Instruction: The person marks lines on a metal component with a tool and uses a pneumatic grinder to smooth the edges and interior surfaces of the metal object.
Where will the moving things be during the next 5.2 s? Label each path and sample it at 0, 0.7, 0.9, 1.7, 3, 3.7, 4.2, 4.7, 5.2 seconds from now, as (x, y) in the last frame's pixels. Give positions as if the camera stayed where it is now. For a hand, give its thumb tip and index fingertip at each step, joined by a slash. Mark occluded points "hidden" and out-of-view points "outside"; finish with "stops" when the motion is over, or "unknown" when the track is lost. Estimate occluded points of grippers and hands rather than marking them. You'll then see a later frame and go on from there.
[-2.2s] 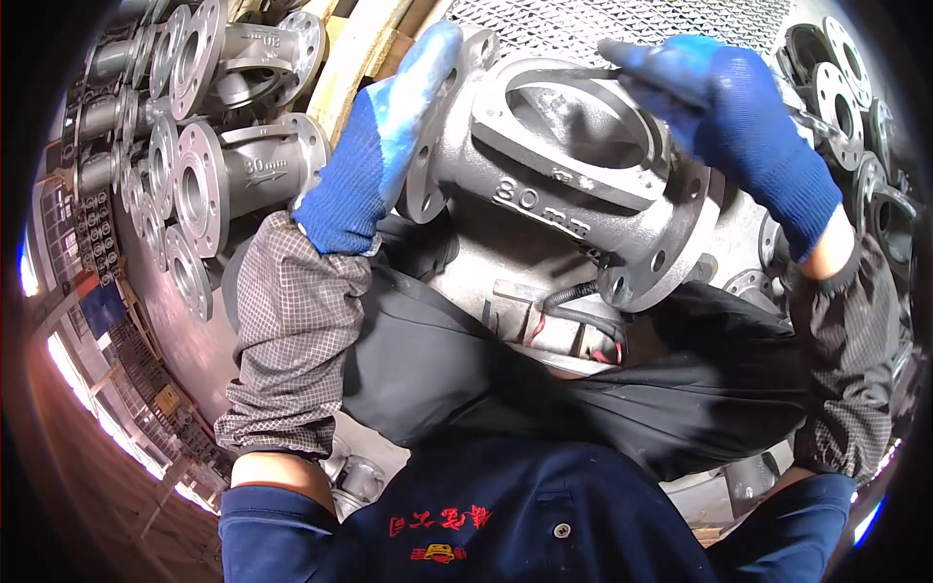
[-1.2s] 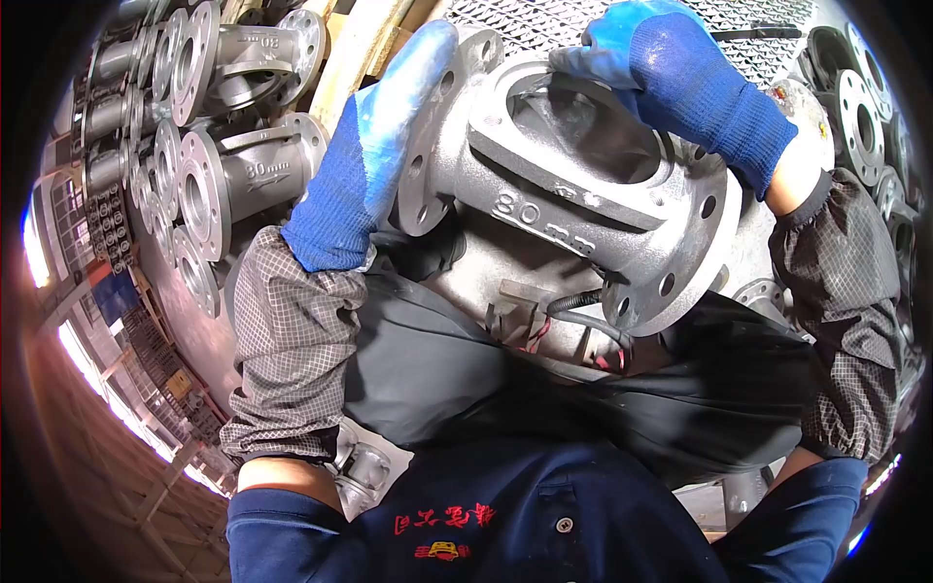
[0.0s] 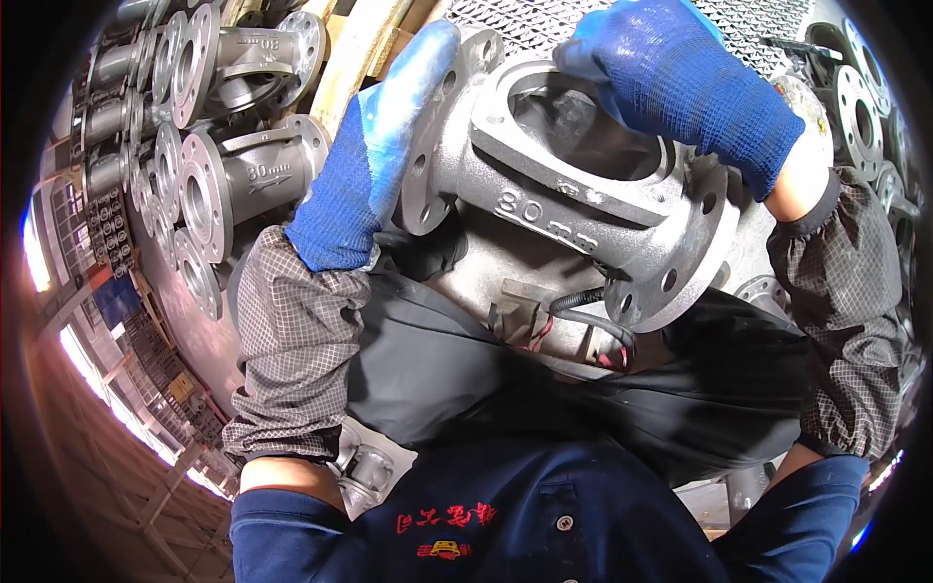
grey flanged valve casting: hidden (565, 171) (566, 170) (563, 183) (597, 254) (587, 234) (546, 238) (578, 194) (587, 212)
thin dark metal file tool: (773, 42) (777, 40) (794, 51) hidden hidden (730, 278) (731, 210) (736, 161) (718, 202)
right hand: (608, 82)/(600, 78) (631, 78)/(627, 74) (633, 66)/(622, 58) (774, 74)/(765, 58) (630, 338)/(656, 300) (679, 287)/(679, 257) (633, 243)/(649, 199) (722, 148)/(684, 118) (677, 189)/(659, 158)

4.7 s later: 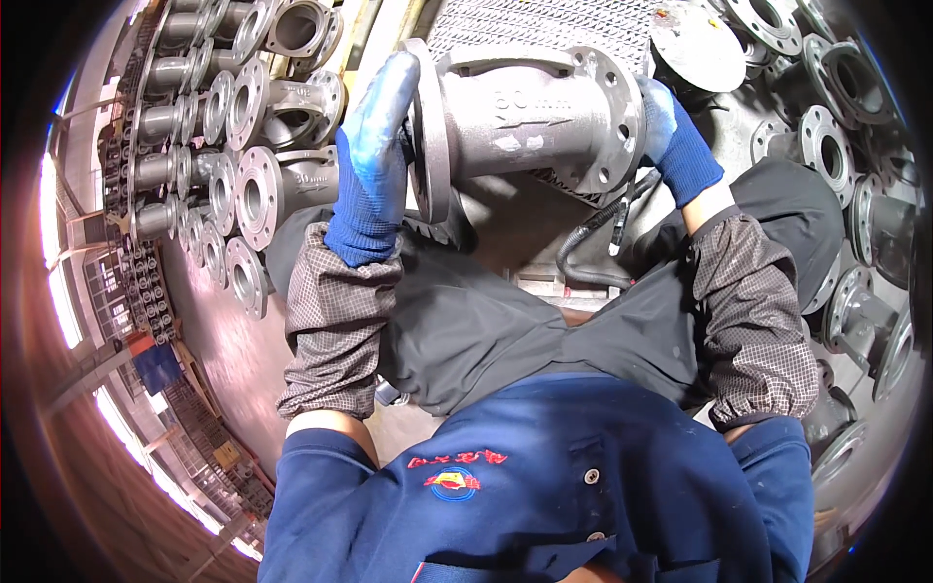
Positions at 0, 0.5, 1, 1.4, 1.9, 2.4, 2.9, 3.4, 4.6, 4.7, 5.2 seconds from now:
grey flanged valve casting: (522, 120) (532, 131) (528, 103) (498, 127) (521, 91) (520, 85) (519, 103) (532, 118) (587, 28) (570, 24) (562, 46)
thin dark metal file tool: (647, 76) (650, 113) (662, 125) (645, 111) (681, 87) (682, 31) (646, 45) (592, 70) (704, 159) (670, 169) (692, 184)
pneumatic grinder with black hose: (621, 222) (621, 222) (621, 222) (621, 222) (621, 222) (621, 222) (621, 222) (621, 222) (674, 180) (656, 187) (669, 191)
left hand: (406, 109)/(414, 61) (400, 123)/(415, 73) (482, 154)/(415, 55) (421, 121)/(382, 83) (420, 70)/(441, 15) (430, 57)/(452, 11) (422, 70)/(438, 27) (430, 68)/(433, 84) (561, 6)/(541, 0) outside outside
right hand: (629, 70)/(597, 65) (610, 112)/(594, 102) (624, 135)/(619, 121) (620, 102)/(615, 119) (661, 60)/(643, 68) (720, 41)/(678, 39) (535, 122)/(548, 64) (570, 93)/(561, 41) (692, 156)/(676, 169) (661, 171)/(660, 189) (663, 173)/(663, 172)

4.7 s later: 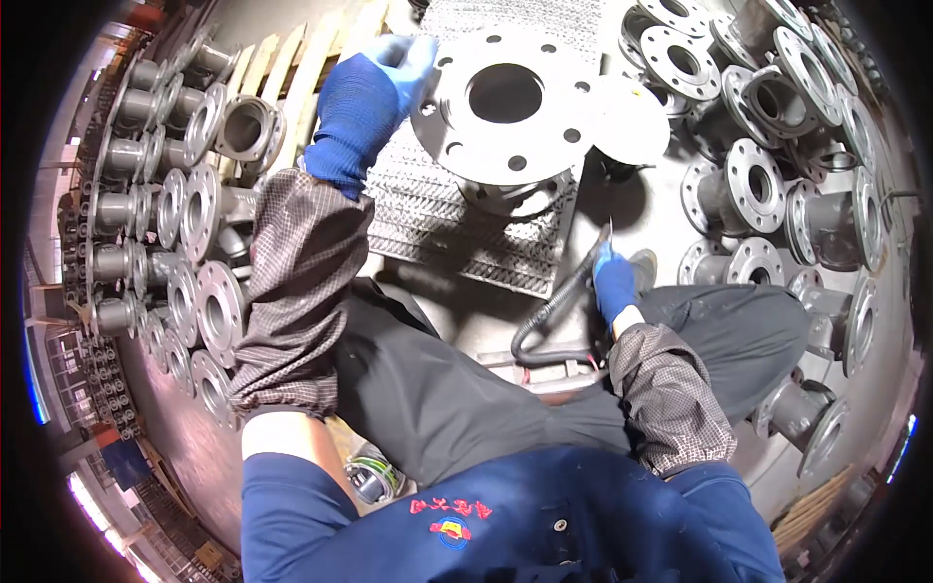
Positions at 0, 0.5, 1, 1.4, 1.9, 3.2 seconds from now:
grey flanged valve casting: (507, 124) (499, 142) (444, 218) (444, 218) (444, 218) hidden
thin dark metal file tool: (609, 238) (632, 249) (574, 259) (460, 280) (605, 203) hidden
pneumatic grinder with black hose: (598, 255) (610, 260) (438, 257) (392, 262) (529, 192) (702, 257)
left hand: (447, 54)/(432, 59) (431, 86)/(411, 92) (339, 252)/(425, 222) (391, 261)/(431, 210) (373, 169)/(373, 136) unknown
right hand: (602, 242)/(602, 258) (603, 245)/(603, 243) (498, 328)/(492, 256) (431, 297)/(448, 263) (558, 208)/(511, 235) (737, 271)/(704, 238)

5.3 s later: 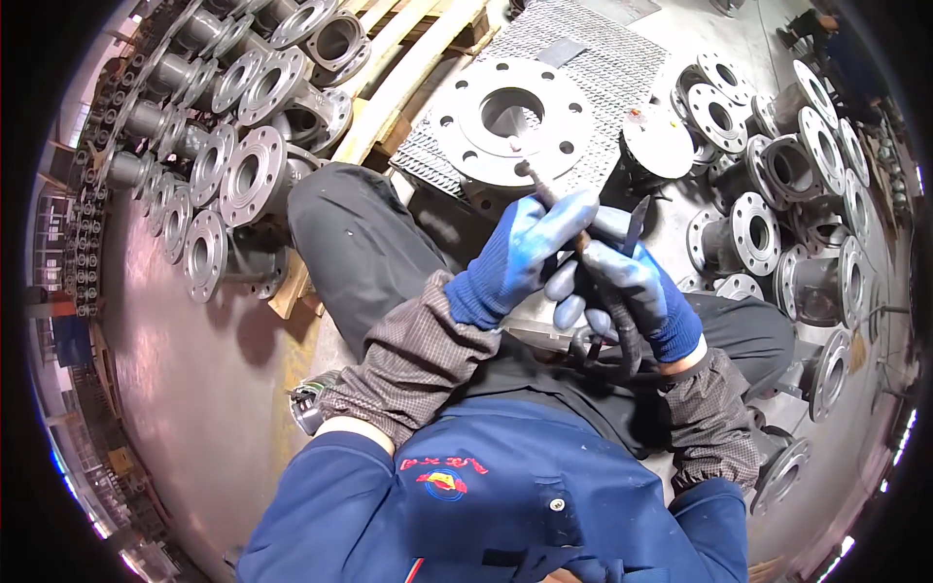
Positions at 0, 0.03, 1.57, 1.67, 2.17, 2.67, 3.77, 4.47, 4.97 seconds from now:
grey flanged valve casting: (507, 134) (507, 134) (433, 57) (359, 31) (223, 77) (215, 71) hidden hidden hidden
grey flanged valve casting: (822, 287) (822, 287) (822, 287) (822, 287) (822, 287) (822, 287) (822, 287) (805, 373) (797, 374)
thin dark metal file tool: (633, 236) (635, 236) (581, 6) outside outside (426, 40) hidden (832, 396) (832, 382)
left hand: (592, 226)/(607, 213) (588, 227)/(599, 210) (377, 49)/(400, 56) (288, 50)/(313, 44) (156, 98)/(170, 87) (168, 77)/(161, 96) (459, 19)/(470, 17) (825, 339)/(814, 343) (799, 364)/(792, 359)
right hand: (600, 248)/(570, 243) (594, 244)/(568, 238) (540, 16)/(529, 24) outside (219, 14)/(230, 18) (408, 41)/(406, 51) (751, 340)/(714, 299) (832, 393)/(828, 399) (831, 382)/(828, 386)

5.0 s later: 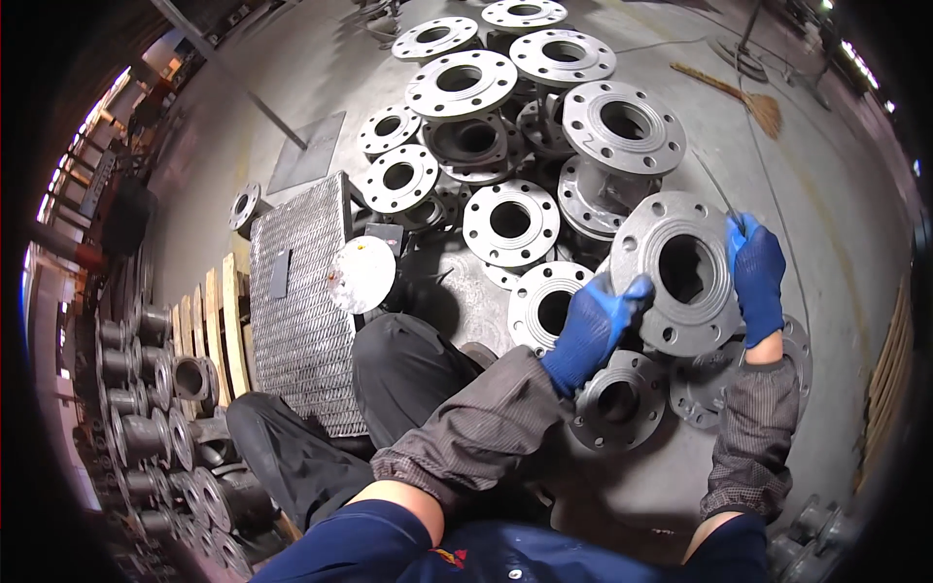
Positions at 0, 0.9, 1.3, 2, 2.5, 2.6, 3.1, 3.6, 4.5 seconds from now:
grey flanged valve casting: (674, 277) (402, 324) (224, 335) (250, 339) (232, 372) (232, 372) (237, 388) (250, 379) (236, 406)
thin dark metal file tool: (732, 216) (546, 181) (416, 229) (317, 274) (289, 293) (293, 314) (273, 307) (288, 294) (257, 334)
left hand: (642, 289)/(638, 287) (341, 297)/(373, 298) (205, 347)/(219, 337) (236, 372)/(264, 368) (189, 357)/(206, 357) (197, 348)/(218, 350) (220, 393)/(240, 395) (237, 370)/(234, 353) (232, 384)/(225, 366)
right hand: (729, 221)/(734, 223) (524, 205)/(515, 209) (236, 212)/(251, 208) (306, 273)/(307, 268) (268, 294)/(295, 306) (265, 297)/(289, 321) (271, 330)/(280, 328) (282, 309)/(294, 314) (276, 362)/(244, 352)

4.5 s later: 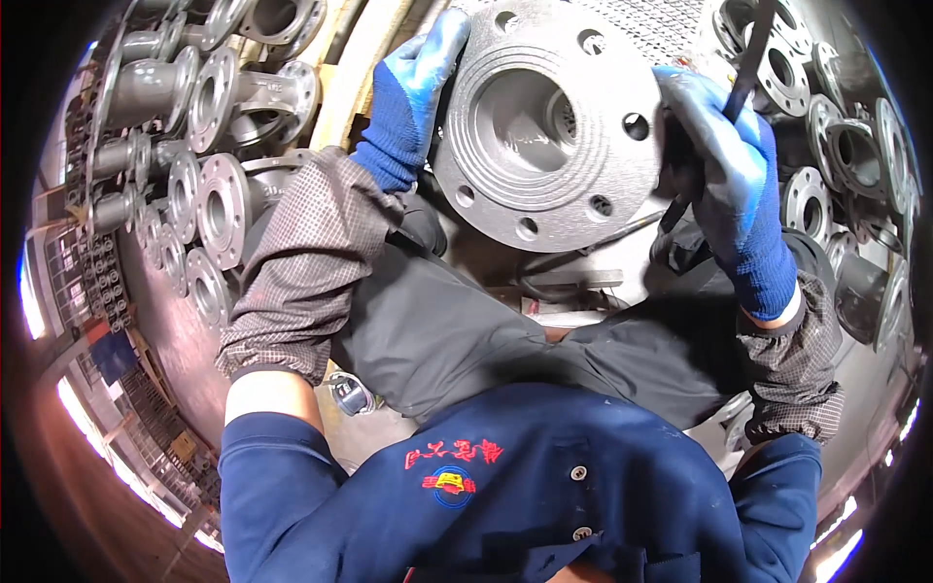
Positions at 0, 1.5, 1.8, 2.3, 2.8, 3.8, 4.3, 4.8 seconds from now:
grey flanged valve casting: (547, 128) (492, 100) (474, 131) (477, 102) (492, 87) (460, 119) (504, 70) (469, 151)
thin dark metal file tool: (733, 105) (643, 90) (626, 83) (632, 68) (643, 87) (622, 139) (644, 102) (634, 113)
left hand: (464, 54)/(478, 18) (400, 114)/(390, 64) (357, 88)/(372, 60) (325, 61)/(332, 24) (433, 86)/(375, 19) (350, 104)/(347, 57) (474, 87)/outside (377, 100)/(391, 39)
right hand: (680, 138)/(660, 75) (618, 89)/(591, 91) (598, 79)/(574, 80) (611, 53)/(594, 68) (632, 72)/(592, 88) (599, 132)/(577, 161) (613, 98)/(595, 109) (599, 118)/(587, 132)

